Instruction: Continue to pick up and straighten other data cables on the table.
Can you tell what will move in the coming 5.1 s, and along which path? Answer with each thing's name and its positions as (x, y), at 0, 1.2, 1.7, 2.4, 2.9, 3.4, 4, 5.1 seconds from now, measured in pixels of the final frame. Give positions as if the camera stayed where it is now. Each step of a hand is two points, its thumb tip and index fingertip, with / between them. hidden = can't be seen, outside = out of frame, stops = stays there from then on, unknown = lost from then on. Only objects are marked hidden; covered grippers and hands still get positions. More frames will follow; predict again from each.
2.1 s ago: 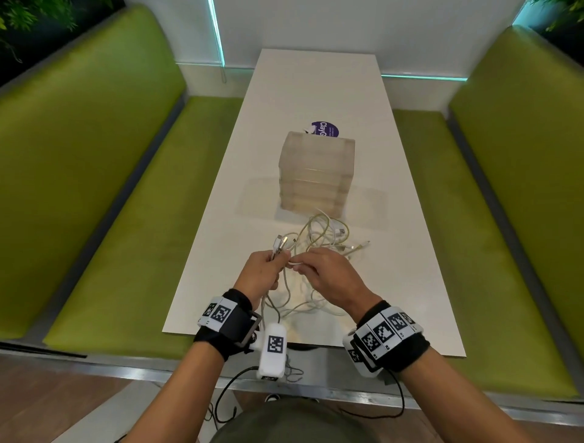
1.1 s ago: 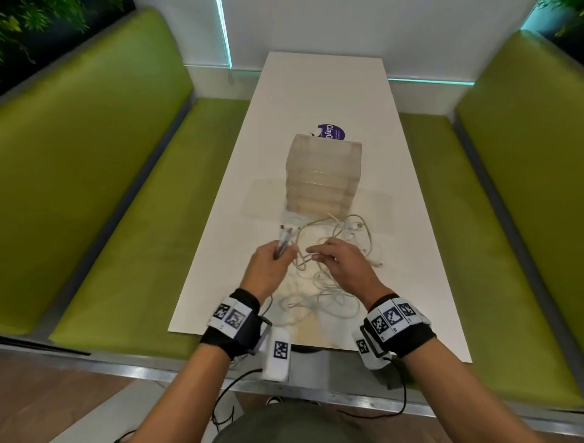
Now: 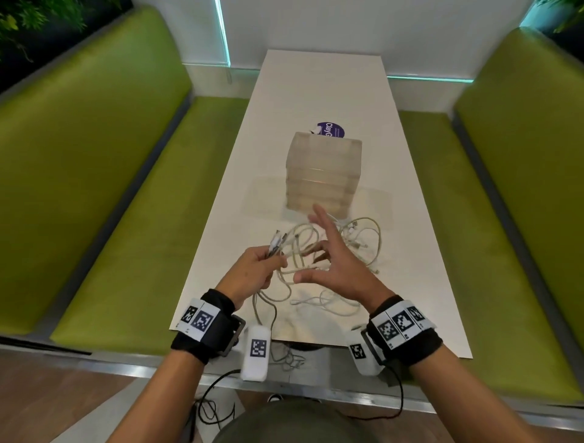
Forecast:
bundle of data cables: (267, 267) (252, 259) (252, 260) (258, 259) (264, 258) (277, 251) (280, 248) (293, 255)
off-white data cable: (297, 247) (297, 363) (273, 307) hidden hidden hidden hidden hidden
yellowish data cable: (360, 230) (360, 230) (360, 230) (360, 230) (342, 244) (325, 244) (314, 249) (308, 250)
left hand: (283, 259)/(281, 268) (261, 237)/(272, 247) (259, 236)/(269, 246) (266, 237)/(275, 248) (273, 236)/(282, 247) (283, 229)/(298, 232) (284, 228)/(300, 228) (313, 245)/(307, 260)
right hand: (291, 277)/(312, 206) (297, 377)/(289, 354) (308, 342)/(300, 338) (377, 272)/(382, 264) (402, 216)/(402, 214) (331, 212)/(324, 209) (302, 221)/(305, 207) (318, 225)/(314, 235)

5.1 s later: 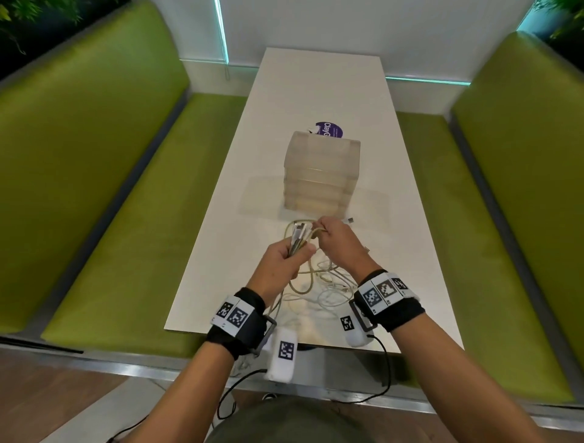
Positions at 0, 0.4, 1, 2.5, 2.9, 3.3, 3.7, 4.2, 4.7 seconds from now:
bundle of data cables: (290, 256) (214, 234) (271, 255) (221, 238) (223, 238) (271, 247) (263, 247) (251, 252) (252, 270)
yellowish data cable: (307, 251) (265, 218) (288, 256) (245, 225) (248, 236) (294, 222) (273, 218) (268, 220) (295, 266)
left hand: (311, 246)/(305, 261) (218, 209)/(219, 211) (290, 244)/(289, 251) (230, 208)/(228, 219) (234, 212)/(234, 219) (288, 236)/(288, 236) (274, 229)/(275, 237) (267, 235)/(267, 245) (275, 258)/(276, 263)
right hand: (316, 226)/(312, 236) (321, 246)/(324, 254) (302, 246)/(292, 249) (316, 251)/(318, 254) (327, 244)/(324, 251) (295, 246)/(294, 254) (290, 244)/(290, 243) (288, 260)/(298, 213) (292, 258)/(287, 245)

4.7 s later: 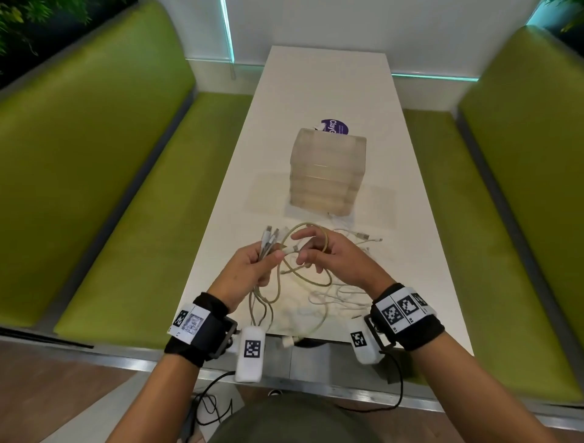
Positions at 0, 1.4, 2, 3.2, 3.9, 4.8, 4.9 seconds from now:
bundle of data cables: (259, 265) (248, 243) (262, 248) (287, 249) (247, 240) (237, 241) (240, 243)
yellowish data cable: (301, 260) (268, 294) (276, 287) (294, 285) (261, 282) (249, 283) (251, 284)
white data cable: (342, 292) (342, 292) (342, 292) (330, 260) (311, 233) (292, 248) (290, 274)
left hand: (282, 252)/(283, 258) (251, 214)/(259, 226) (265, 220)/(274, 235) (290, 229)/(305, 231) (243, 212)/(258, 220) (240, 212)/(244, 221) (243, 213)/(250, 220)
right hand: (299, 253)/(293, 240) (313, 344)/(299, 320) (369, 259)/(383, 275) (297, 246)/(307, 239) (317, 222)/(310, 232) (317, 261)/(314, 258) (314, 296)/(311, 289)

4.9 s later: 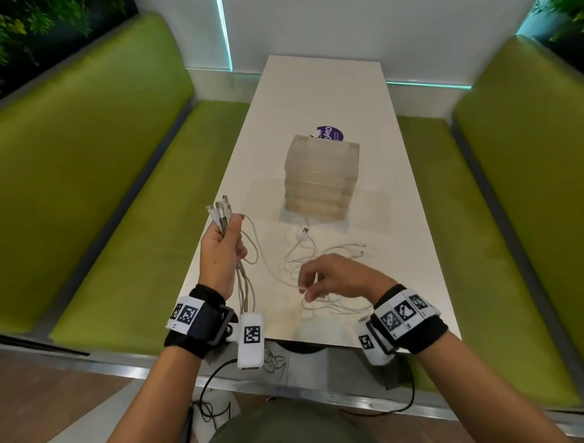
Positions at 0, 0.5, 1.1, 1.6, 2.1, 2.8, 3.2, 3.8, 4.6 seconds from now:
bundle of data cables: (233, 247) (247, 257) (256, 261) (254, 262) (251, 268) (242, 262) (233, 259) (257, 259) (210, 255)
yellowish data cable: (244, 288) (254, 303) hidden hidden hidden hidden hidden hidden hidden
white data cable: (274, 274) (287, 285) (279, 298) (271, 312) hidden hidden hidden hidden hidden
white data cable: hidden (351, 294) (351, 294) (351, 294) (294, 281) (268, 312) (293, 329) (272, 262) (262, 282)
left hand: (236, 218)/(243, 224) (255, 231)/(265, 235) (266, 236)/(276, 241) (261, 241)/(269, 244) (256, 244)/(263, 252) (236, 234)/(250, 232) (227, 229)/(238, 232) (259, 238)/(272, 245) (198, 225)/(207, 231)
right hand: (306, 300)/(303, 292) (298, 358)/(300, 355) (286, 300)/(277, 273) (305, 267)/(297, 266) (288, 256)/(287, 261) (297, 320)/(286, 326) (289, 323)/(281, 309) (278, 245)/(282, 251) (291, 299)/(289, 306)

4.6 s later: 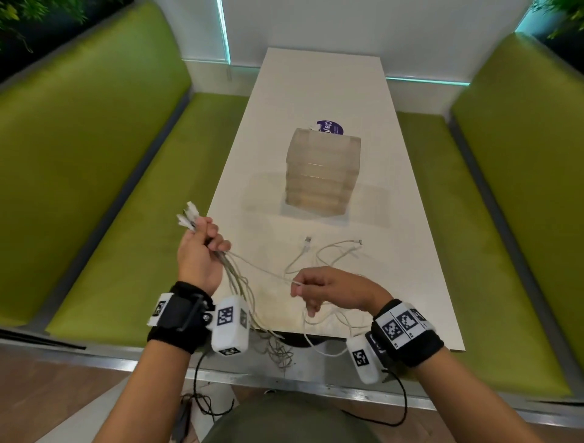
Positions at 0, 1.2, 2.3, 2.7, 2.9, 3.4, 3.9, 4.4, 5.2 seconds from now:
bundle of data cables: (214, 247) (266, 262) (264, 261) (233, 252) (230, 251) (270, 257) (255, 256) (247, 265) (259, 288)
white data cable: (269, 272) (291, 281) (291, 256) (269, 237) (268, 233) (299, 244) (285, 247) (272, 257) (282, 298)
left hand: (201, 217)/(211, 222) (284, 249)/(281, 260) (279, 241)/(277, 254) (236, 225)/(237, 234) (235, 225)/(233, 235) (284, 240)/(281, 250) (270, 236)/(264, 247) (262, 243)/(263, 248) (281, 280)/(274, 285)
right hand: (295, 291)/(293, 297) (294, 242)/(297, 245) (290, 254)/(290, 263) (320, 245)/(319, 247) (315, 238)/(312, 242) (307, 235)/(303, 229) (289, 241)/(290, 244) (293, 325)/(293, 324) (280, 280)/(279, 238)

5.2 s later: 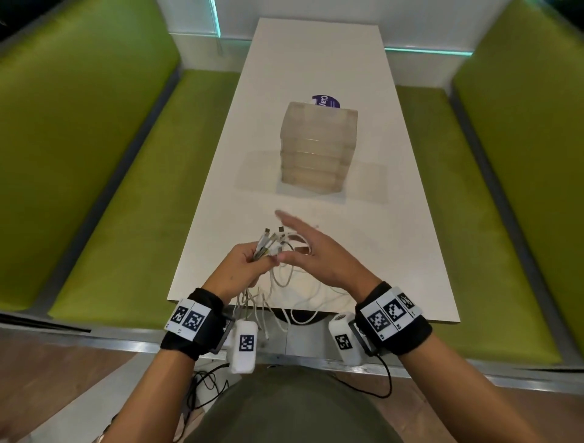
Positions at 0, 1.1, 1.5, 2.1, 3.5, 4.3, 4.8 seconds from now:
bundle of data cables: (255, 265) (228, 244) (238, 245) (253, 251) (231, 246) (230, 246) (270, 258)
white data cable: (278, 274) (259, 296) (264, 288) (278, 291) hidden hidden hidden
thin white data cable: (306, 294) (306, 294) (306, 294) (302, 267) (286, 245) (280, 236) (290, 257)
left hand: (277, 257)/(271, 261) (239, 219)/(240, 226) (247, 223)/(251, 229) (262, 227)/(274, 235) (241, 224)/(241, 227) (241, 225)/(239, 230) (284, 248)/(285, 256)
right hand: (276, 256)/(274, 213) (300, 298)/(292, 290) (281, 264)/(286, 251) (295, 237)/(287, 235) (300, 272)/(306, 281) (299, 247)/(301, 249) (296, 241)/(297, 244)

